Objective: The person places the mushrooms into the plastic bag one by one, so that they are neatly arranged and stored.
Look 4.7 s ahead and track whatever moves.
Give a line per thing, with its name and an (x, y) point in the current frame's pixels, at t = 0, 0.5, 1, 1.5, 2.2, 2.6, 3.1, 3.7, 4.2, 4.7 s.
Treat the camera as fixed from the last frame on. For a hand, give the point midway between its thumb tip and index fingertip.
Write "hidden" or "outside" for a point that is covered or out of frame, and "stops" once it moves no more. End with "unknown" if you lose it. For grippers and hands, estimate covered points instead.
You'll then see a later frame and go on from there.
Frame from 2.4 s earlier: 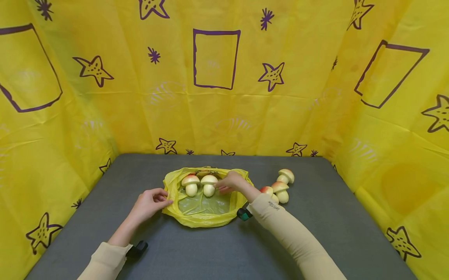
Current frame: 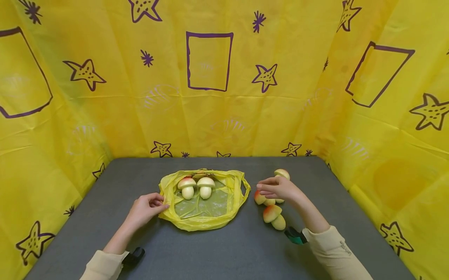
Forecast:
right hand: (256, 186) (269, 188) (276, 194) (281, 202) (281, 215) (279, 218) (276, 222) (273, 222) stops

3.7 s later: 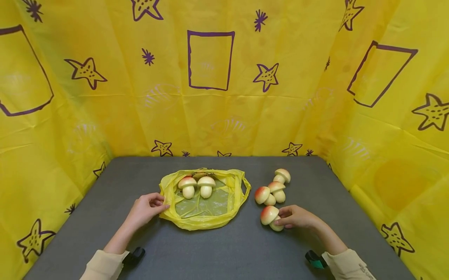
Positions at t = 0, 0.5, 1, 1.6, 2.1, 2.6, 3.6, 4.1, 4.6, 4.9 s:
cream mushroom with red-tinted cap: (272, 218) (270, 218) (268, 216) (263, 210) (258, 206) (253, 201) (250, 190) (247, 186) (243, 182) (239, 181)
right hand: (274, 222) (272, 223) (271, 222) (266, 217) (262, 214) (256, 209) (251, 193) (248, 188) (244, 185) (241, 182)

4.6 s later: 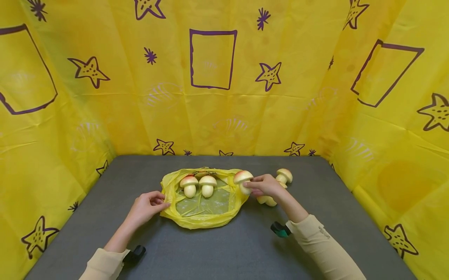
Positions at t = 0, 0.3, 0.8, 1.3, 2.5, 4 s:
cream mushroom with red-tinted cap: (244, 182) (241, 180) (234, 178) (226, 178) (225, 177) (226, 184)
right hand: (245, 184) (243, 182) (235, 181) (226, 181) (223, 181) (225, 190)

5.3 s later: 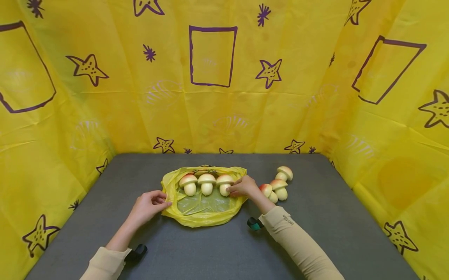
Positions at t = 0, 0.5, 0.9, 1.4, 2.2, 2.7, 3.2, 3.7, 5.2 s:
right hand: (226, 191) (227, 190) (229, 187) (238, 182) (255, 177) (265, 177) (276, 179) (287, 183) (282, 193)

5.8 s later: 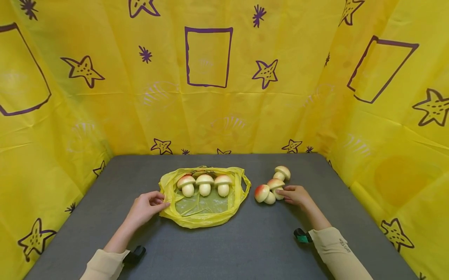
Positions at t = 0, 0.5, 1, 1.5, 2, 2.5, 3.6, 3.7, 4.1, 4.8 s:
cream mushroom with orange-tinted cap: (276, 189) (277, 189) (280, 187) (281, 184) (278, 182) (268, 180) (252, 180) (250, 180) (244, 180) (229, 179)
right hand: (279, 193) (280, 192) (283, 190) (283, 187) (279, 185) (270, 183) (254, 183) (252, 183) (246, 183) (230, 182)

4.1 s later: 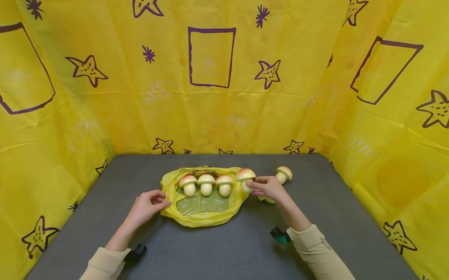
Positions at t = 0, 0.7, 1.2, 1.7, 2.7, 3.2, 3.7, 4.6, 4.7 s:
cream mushroom with orange-tinted cap: (246, 180) (231, 179) (220, 182) (208, 184) (195, 195) (192, 200) (189, 203) stops
right hand: (247, 183) (231, 182) (221, 184) (208, 190) (194, 201) (190, 205) (188, 209) stops

